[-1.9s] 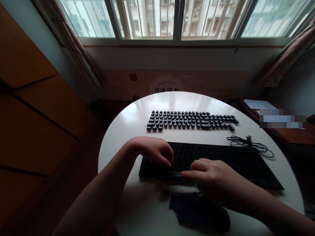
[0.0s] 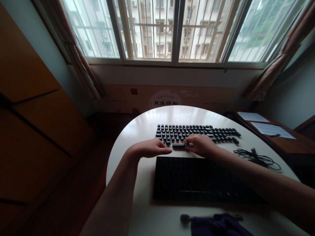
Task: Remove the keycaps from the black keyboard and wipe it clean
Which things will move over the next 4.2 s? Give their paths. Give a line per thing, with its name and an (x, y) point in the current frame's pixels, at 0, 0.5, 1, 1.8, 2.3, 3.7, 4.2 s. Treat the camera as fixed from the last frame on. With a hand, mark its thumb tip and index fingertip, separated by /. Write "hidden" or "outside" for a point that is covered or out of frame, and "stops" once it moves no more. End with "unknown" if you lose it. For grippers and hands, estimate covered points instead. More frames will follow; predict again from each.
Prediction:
wire keycap puller with black handle: (189, 142) (188, 140) (199, 135) (197, 143) (197, 143) (238, 163) (239, 170)
left hand: (174, 153)/(159, 156) (175, 159)/(160, 158) (175, 147)/(171, 151) (171, 148)/(177, 146) (170, 147)/(176, 143) (203, 174)/(202, 156) (208, 171)/(204, 151)
right hand: (187, 148)/(187, 146) (186, 145)/(185, 144) (195, 138)/(194, 137) (194, 143)/(191, 142) (194, 144)/(192, 142) (237, 163)/(225, 159) (237, 168)/(228, 169)

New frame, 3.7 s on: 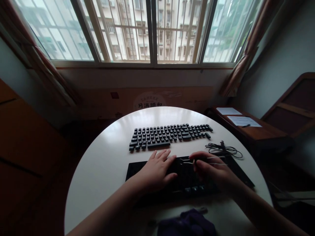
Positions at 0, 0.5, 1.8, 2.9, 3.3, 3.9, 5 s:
wire keycap puller with black handle: (200, 161) (201, 168) (203, 171) (201, 182) (200, 179) (200, 177) (198, 195)
left hand: (175, 176)/(176, 157) (179, 173)/(177, 153) (170, 191)/(176, 169) (177, 194)/(184, 170) (180, 199)/(187, 170) (172, 189)/(185, 167) (177, 190)/(184, 164)
right hand: (197, 162)/(191, 159) (198, 167)/(193, 168) (199, 178)/(197, 182) (193, 192)/(195, 194) (193, 188)/(196, 192) (192, 184)/(196, 189) (190, 203)/(194, 204)

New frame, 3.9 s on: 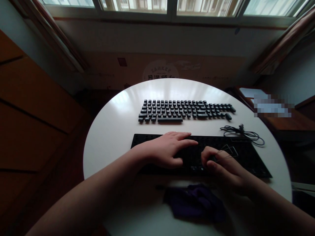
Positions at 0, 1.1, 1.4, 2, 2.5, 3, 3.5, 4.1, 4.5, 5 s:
wire keycap puller with black handle: (216, 157) (211, 174) (214, 163) (210, 159) (213, 155) (230, 153) (208, 159) (195, 120) (191, 120) (192, 118)
small black keycap: (193, 169) (193, 169) (193, 169) (188, 151) (188, 147) (190, 143) (192, 144) (188, 122) (185, 120) (185, 119)
left hand: (180, 162)/(196, 145) (185, 165)/(196, 142) (184, 165)/(196, 141) (191, 161)/(191, 150) (188, 152)/(186, 147) (190, 149)/(190, 143) (192, 152)/(192, 147) (180, 145)/(173, 147) stops
right hand: (206, 163)/(207, 168) (201, 180)/(204, 181) (210, 169)/(209, 171) (205, 161)/(204, 161) (208, 156)/(207, 159) (223, 148)/(214, 146) (199, 152)/(196, 151) (190, 123)/(188, 122) (187, 122)/(186, 121) (188, 119)/(185, 116)

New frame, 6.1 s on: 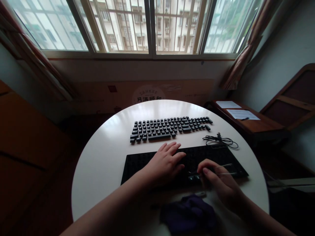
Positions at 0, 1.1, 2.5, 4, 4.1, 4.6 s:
wire keycap puller with black handle: (207, 172) (205, 169) (210, 175) (190, 130) (186, 130) (186, 135)
small black keycap: (192, 178) (192, 178) (187, 168) (182, 132) (180, 132) (179, 135)
left hand: (183, 167)/(185, 155) (183, 168)/(186, 154) (187, 172)/(184, 169) (172, 152)/(168, 155) (171, 156)/(166, 159) (171, 161)/(167, 161)
right hand: (202, 167)/(198, 173) (196, 168)/(195, 176) (204, 171)/(201, 178) (185, 136)/(182, 133) (183, 134)/(181, 133) (181, 137)/(180, 135)

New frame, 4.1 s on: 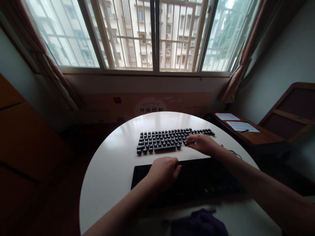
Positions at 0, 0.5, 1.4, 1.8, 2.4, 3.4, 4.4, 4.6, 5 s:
wire keycap puller with black handle: (192, 142) (191, 146) (226, 144) (225, 172) (224, 178) (225, 188) (227, 192) (229, 191) (243, 190)
small black keycap: hidden (207, 190) (207, 190) (207, 190) (207, 190) (207, 188) (200, 180) (199, 179) (200, 176)
left hand: (179, 167)/(175, 171) (179, 172)/(175, 172) (180, 174)/(178, 173) (196, 187)/(194, 165) (198, 189)/(196, 167) (198, 188)/(196, 167) (201, 186)/(198, 181) (197, 182)/(197, 179) (201, 180)/(199, 176)
right hand: (189, 146)/(187, 144) (186, 148)/(185, 146) (226, 135)/(207, 143) (217, 173)/(214, 175) (217, 177)/(216, 182) (217, 186)/(221, 197) (219, 189)/(217, 199) (220, 186)/(221, 196) (231, 179)/(222, 173)

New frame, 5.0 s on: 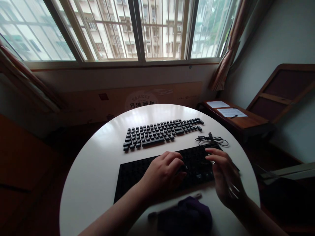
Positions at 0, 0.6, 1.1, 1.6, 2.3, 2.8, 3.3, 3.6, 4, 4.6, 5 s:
wire keycap puller with black handle: (224, 177) (206, 180) (193, 135) (189, 138) (186, 138) (186, 137) (231, 137) (215, 162) (213, 163) (211, 174) (215, 171)
small black keycap: (184, 168) (188, 170) (182, 138) (180, 140) (177, 138) stops
left hand: (185, 172)/(183, 168) (189, 177)/(186, 173) (172, 167)/(172, 151) (172, 171)/(173, 155) (172, 172)/(173, 155) (171, 171)/(173, 156) (173, 172)/(174, 155) (182, 180)/(185, 161) (184, 181)/(188, 163) stops
right hand: (214, 167)/(205, 162) (194, 175)/(189, 170) (184, 140)/(183, 139) (182, 140)/(179, 137) (180, 138)/(178, 137) (180, 135)/(178, 136) (234, 128)/(208, 126) (212, 160)/(206, 160) (204, 160)/(206, 168) (205, 170)/(207, 180) (207, 166)/(208, 176)

